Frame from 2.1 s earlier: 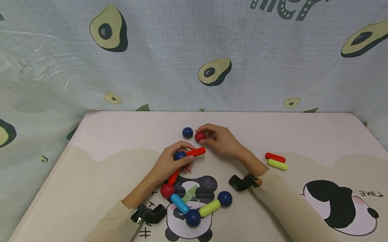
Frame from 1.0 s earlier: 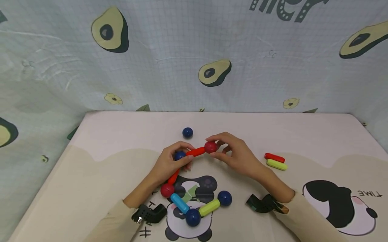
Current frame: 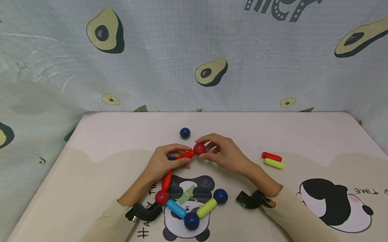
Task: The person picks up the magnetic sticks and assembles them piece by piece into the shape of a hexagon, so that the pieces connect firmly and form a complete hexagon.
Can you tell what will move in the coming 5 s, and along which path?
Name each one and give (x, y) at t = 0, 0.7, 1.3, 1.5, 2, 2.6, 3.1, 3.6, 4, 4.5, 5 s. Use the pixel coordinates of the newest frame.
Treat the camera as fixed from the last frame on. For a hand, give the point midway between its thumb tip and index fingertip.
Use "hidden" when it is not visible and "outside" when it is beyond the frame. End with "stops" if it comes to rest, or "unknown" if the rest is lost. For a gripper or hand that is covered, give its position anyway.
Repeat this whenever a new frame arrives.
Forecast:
red magnetic ball: (199, 149) (201, 152) (201, 152) (201, 152) (201, 152) (201, 152) (201, 152) (197, 153) (186, 155) (178, 157) (176, 156)
red magnetic stick: (272, 157) (272, 156) (272, 156) (272, 157) (270, 153) (237, 155) (220, 157) (212, 155) (200, 158) (191, 160) (190, 159)
chain of magnetic sticks and balls: (174, 207) (175, 207) (175, 207) (175, 207) (175, 208) (175, 208) (175, 207) (174, 210) (172, 215) stops
right hand: (196, 150) (243, 149) (271, 155) (271, 155) (268, 152) (235, 154) (219, 156) (211, 154) (200, 155) (191, 159) (189, 153)

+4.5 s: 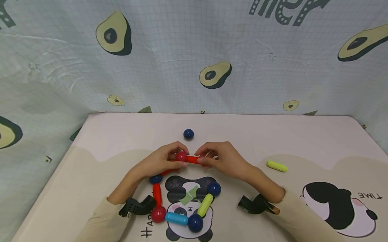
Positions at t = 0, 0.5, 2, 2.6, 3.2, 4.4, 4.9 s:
red magnetic ball: (182, 157) (180, 156) (175, 155) stops
dark blue magnetic ball: (189, 134) (189, 134) (200, 142) (211, 158) (206, 160) (203, 164) (204, 163)
right hand: (195, 159) (193, 154) (196, 142) (207, 160) (205, 162) (249, 164) (269, 167)

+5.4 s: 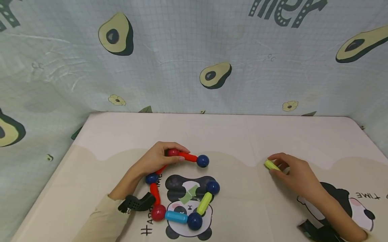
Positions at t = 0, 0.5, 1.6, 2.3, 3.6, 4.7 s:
red magnetic ball: (173, 153) (172, 153) (169, 151) (168, 151) (196, 143) (194, 149)
red magnetic stick: (189, 157) (188, 156) (184, 154) (183, 155) (210, 147) (207, 150)
dark blue magnetic ball: (202, 161) (203, 161) (199, 158) (198, 159) (224, 151) (221, 151)
lime green magnetic stick: (273, 167) (245, 167) (208, 171) (205, 173) (232, 163) (232, 161)
chain of magnetic sticks and balls: (174, 216) (174, 217) (174, 217) (175, 216) (203, 199) (206, 199)
left hand: (183, 156) (184, 156) (180, 154) (179, 153) (186, 180) (181, 184)
right hand: (267, 166) (240, 165) (205, 163) (203, 162) (229, 182) (234, 177)

